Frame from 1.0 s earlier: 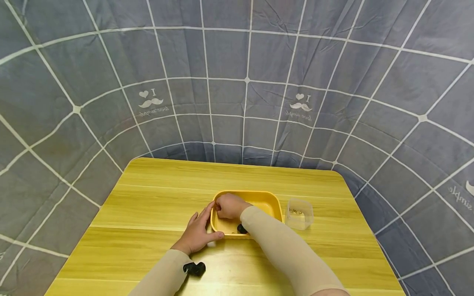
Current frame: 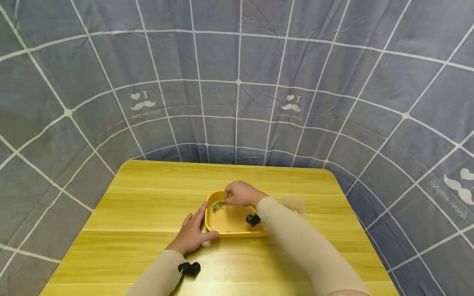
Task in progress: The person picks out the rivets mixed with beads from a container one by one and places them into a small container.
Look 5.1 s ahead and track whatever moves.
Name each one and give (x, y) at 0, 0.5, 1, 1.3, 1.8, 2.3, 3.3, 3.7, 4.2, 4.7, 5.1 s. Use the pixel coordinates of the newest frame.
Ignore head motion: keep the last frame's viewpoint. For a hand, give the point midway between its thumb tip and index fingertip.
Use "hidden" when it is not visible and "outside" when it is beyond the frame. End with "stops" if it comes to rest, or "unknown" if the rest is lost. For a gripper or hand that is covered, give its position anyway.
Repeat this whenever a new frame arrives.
small metal rivet: (226, 200) (248, 195) (272, 194) (282, 195) (292, 197) (293, 201) hidden hidden hidden hidden hidden
right hand: (224, 203) (245, 196) (269, 195) (279, 196) (290, 197) (292, 200) (288, 200) (264, 198) (239, 198) (225, 202) (220, 205)

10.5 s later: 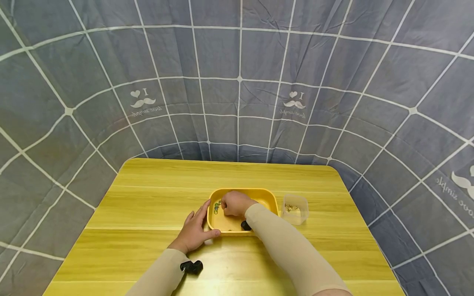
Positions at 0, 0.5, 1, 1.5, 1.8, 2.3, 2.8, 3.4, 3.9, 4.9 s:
small metal rivet: (224, 208) (225, 207) (228, 203) (231, 202) (233, 202) (236, 203) (240, 202) (246, 198) (252, 193) (262, 192)
right hand: (224, 212) (227, 211) (228, 207) (230, 204) (231, 204) (235, 206) (239, 205) (246, 201) (252, 197) (261, 194)

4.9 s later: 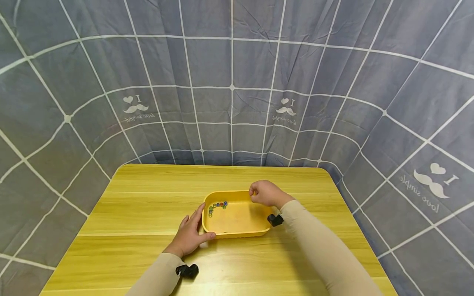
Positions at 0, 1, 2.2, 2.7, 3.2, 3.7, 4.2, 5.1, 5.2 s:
small metal rivet: (250, 197) (260, 196) (268, 194) (271, 193) (282, 194) (291, 198) (292, 201) hidden hidden
right hand: (250, 199) (260, 199) (268, 196) (271, 195) (283, 195) (291, 200) (291, 203) (279, 195) (276, 194)

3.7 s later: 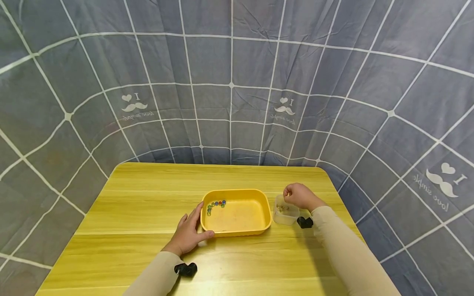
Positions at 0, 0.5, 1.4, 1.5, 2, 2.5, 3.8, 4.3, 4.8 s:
right hand: (284, 199) (284, 202) (273, 194) (270, 192) (259, 192) (254, 195) (245, 197) (242, 192) (237, 192)

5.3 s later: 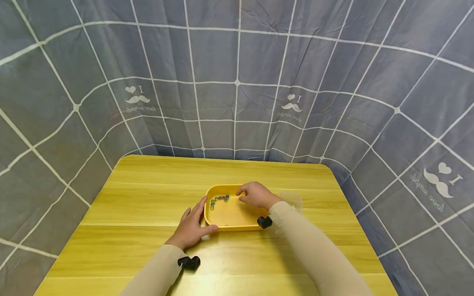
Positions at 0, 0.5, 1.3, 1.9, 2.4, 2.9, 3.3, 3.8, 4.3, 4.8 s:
left hand: (210, 211) (215, 220) stops
right hand: (235, 199) (225, 209) (216, 213) stops

